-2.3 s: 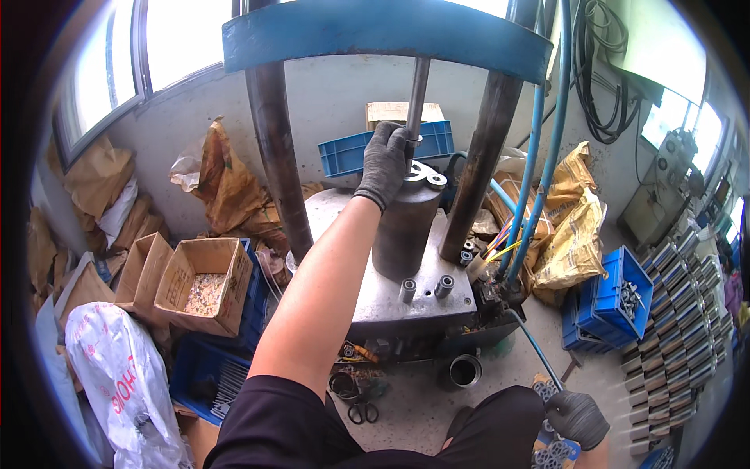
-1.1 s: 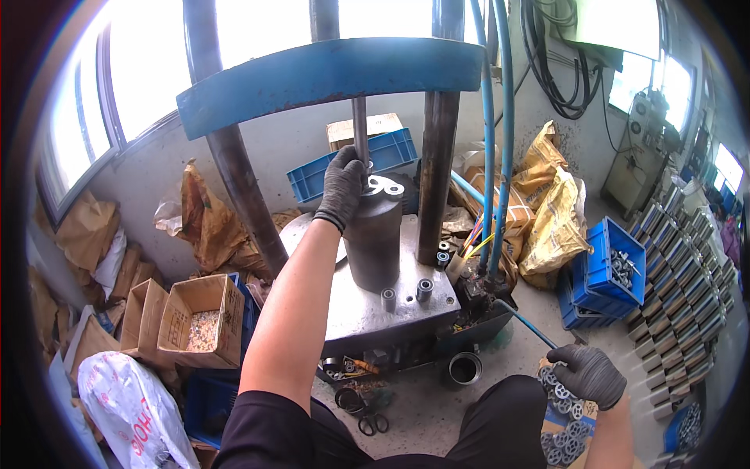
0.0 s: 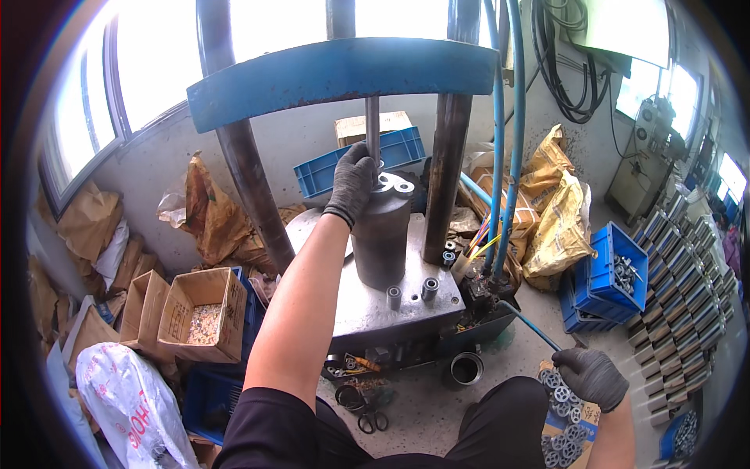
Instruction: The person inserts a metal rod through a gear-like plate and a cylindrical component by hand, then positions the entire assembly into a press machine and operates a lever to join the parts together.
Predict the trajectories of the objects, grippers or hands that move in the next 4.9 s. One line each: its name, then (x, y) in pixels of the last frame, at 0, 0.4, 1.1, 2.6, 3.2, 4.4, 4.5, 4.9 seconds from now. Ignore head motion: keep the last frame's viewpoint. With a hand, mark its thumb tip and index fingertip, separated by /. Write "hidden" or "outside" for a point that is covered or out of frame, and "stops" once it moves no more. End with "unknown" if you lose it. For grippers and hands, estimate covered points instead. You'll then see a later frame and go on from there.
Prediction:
blue press lever with ball knob: (538, 331) (544, 324) (549, 269) (568, 330) stops
left hand: (371, 163)/(381, 152) (373, 163)/(383, 153) (338, 143)/(345, 148) (399, 295)/(396, 295) (419, 326)/(419, 312) (383, 170)/(373, 158) stops
right hand: (562, 371)/(558, 361) (583, 332)/(582, 322) (577, 199)/(577, 194) (487, 345)/(484, 333) (423, 340)/(424, 321) (437, 319)/(438, 307) (434, 315)/(436, 303) (417, 216)/(416, 207)

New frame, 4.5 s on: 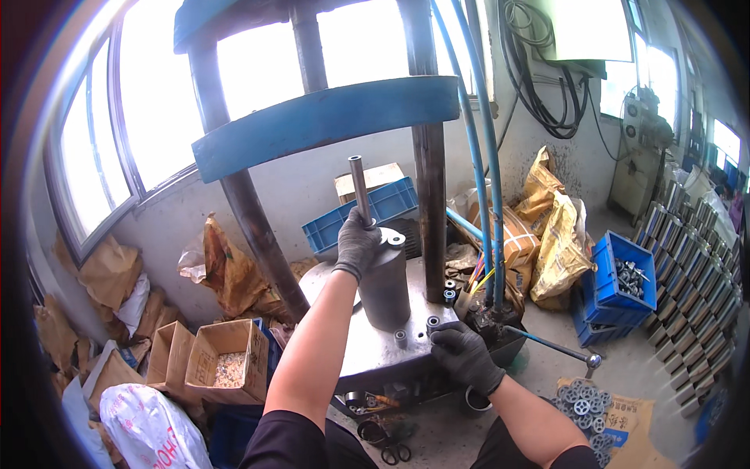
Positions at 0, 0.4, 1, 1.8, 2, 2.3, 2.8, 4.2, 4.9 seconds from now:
blue press lever with ball knob: (548, 344) (548, 344) (548, 344) (548, 344) (548, 344) (548, 344) (544, 317) (539, 306) (534, 336)
steel sleeve tube: (360, 188) (362, 187) (333, 199) (302, 211) (315, 187) (312, 182) (310, 184) (378, 140) (372, 141)
steel shaft with gear-like plate: (377, 236) (381, 236) (371, 232) (365, 225) (369, 218) (367, 214) (363, 215) (386, 201) (386, 201)
left hand: (376, 227)/(370, 216) (377, 227)/(370, 215) (368, 219)/(355, 211) (360, 213)/(347, 211) (366, 207)/(358, 203) (365, 204)/(359, 203) (360, 203)/(350, 206) (391, 189)/(381, 181) (389, 189)/(380, 183)
right hand: (434, 349)/(435, 338) (409, 263)/(408, 256) (389, 242)/(392, 234) (390, 243)/(397, 226) (416, 265)/(413, 252) (522, 345)/(526, 338) (561, 285)/(563, 279) (552, 254)/(554, 251) (565, 369)/(556, 356)

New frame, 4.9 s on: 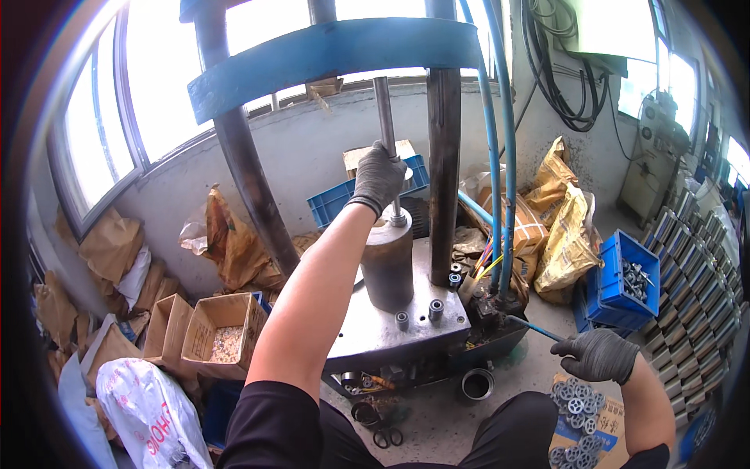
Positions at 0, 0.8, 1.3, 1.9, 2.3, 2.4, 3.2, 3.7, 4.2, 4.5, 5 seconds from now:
blue press lever with ball knob: (539, 329) (537, 350) (541, 347) (545, 295) (544, 330) (542, 334) (535, 344) stops
right hand: (567, 366)/(558, 351) (559, 405)/(560, 402) (561, 399)/(558, 389) (578, 224)/(575, 214) (578, 328)/(573, 313) (575, 351)/(569, 339) (558, 389)/(554, 377) (560, 383)/(555, 370) (558, 395)/(554, 383) (560, 390)/(555, 378) (563, 381)/(560, 369)

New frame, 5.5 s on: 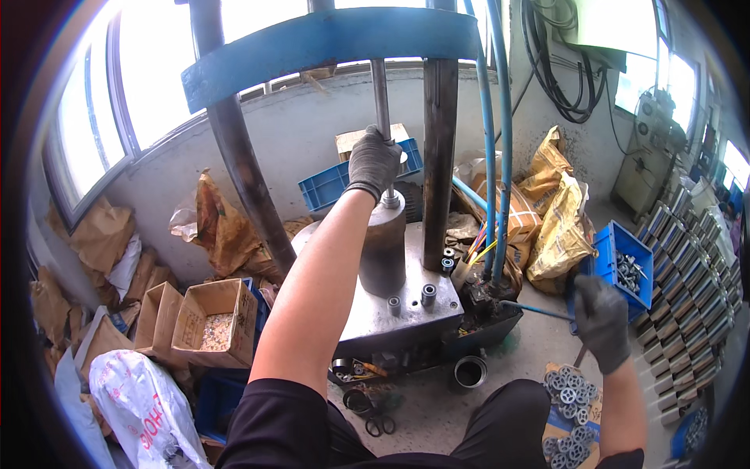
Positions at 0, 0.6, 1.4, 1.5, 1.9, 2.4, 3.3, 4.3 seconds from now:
blue press lever with ball knob: (540, 311) (542, 267) (541, 320) (527, 320) (554, 325) stops
steel sleeve tube: (380, 96) (371, 98) (366, 303) stops
steel shaft with gear-like plate: (391, 159) (387, 161) (407, 339) (399, 338) (397, 333) (399, 369) (378, 349) (402, 378)
small ring bearing: (390, 202) (388, 201) (434, 369) (426, 364) (418, 365) (414, 404) (389, 384) (423, 407)
left hand: (389, 144)/(385, 142) (386, 145)/(379, 142) (392, 318)/(406, 316) (380, 318)/(396, 316) (376, 310)/(395, 315) (381, 331)/(402, 347) (360, 314)/(386, 334) (396, 349)/(401, 358)
right hand: (581, 294)/(580, 285) (559, 198)/(559, 191) (572, 320)/(571, 311) (544, 353)/(541, 343) (441, 378)/(438, 367) (433, 380)/(431, 369) (420, 384)/(418, 376) (414, 356)/(394, 365)

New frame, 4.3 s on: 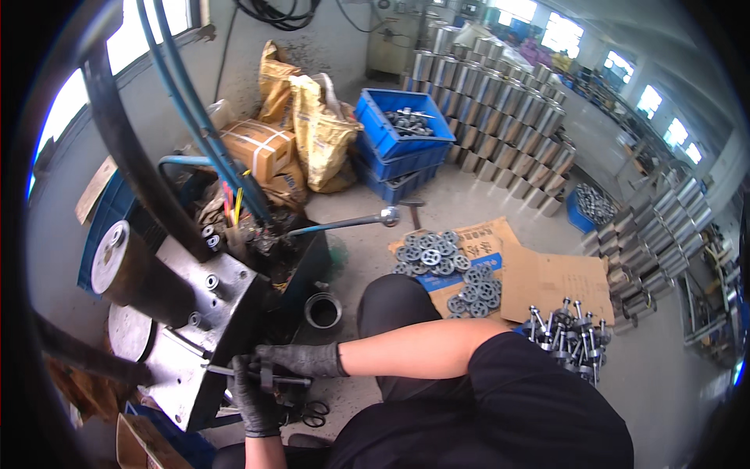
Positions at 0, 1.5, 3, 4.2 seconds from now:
steel shaft with gear-like plate: (266, 376) (632, 338) (583, 390) hidden
small ring bearing: (308, 382) (626, 365) hidden hidden
left hand: (235, 358)/(248, 360) (315, 345)/(317, 336) (305, 360)/(305, 354) (275, 354)/(269, 342)
right hand: (253, 350)/(251, 371) (637, 328)/(633, 330) (597, 378)/(588, 391) (510, 216)/(514, 209)

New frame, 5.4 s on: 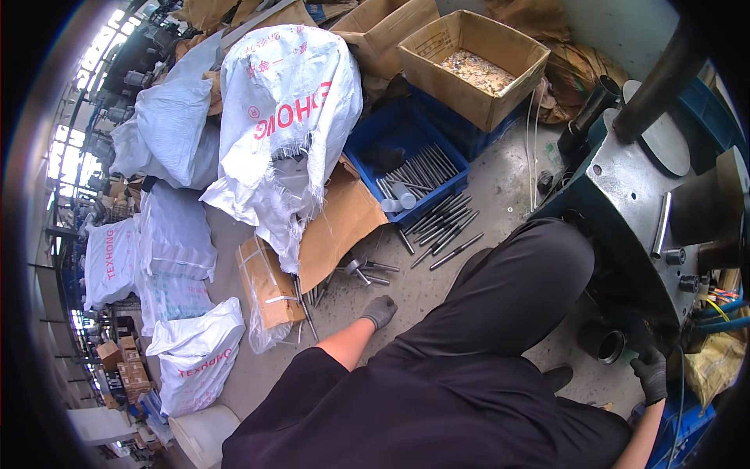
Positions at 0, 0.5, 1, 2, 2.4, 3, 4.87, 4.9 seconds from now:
steel shaft with round plate: (355, 267) (365, 278) (382, 277) (366, 272) (378, 280) (600, 158) (683, 307) (684, 308)
left hand: (396, 306)/(391, 304) (361, 269)/(356, 272) (377, 265)/(379, 264) (383, 272)/(383, 275) (390, 271)/(389, 275) (588, 178)/(576, 148) (656, 304)/(654, 302) (655, 306)/(653, 302)
right hand: (634, 363)/(640, 362) (654, 358)/(660, 346) (658, 370)/(661, 370) (645, 364)/(646, 367) (646, 359)/(646, 362) (695, 326)/(703, 319) (704, 302)/(704, 289) (705, 304)/(705, 290)

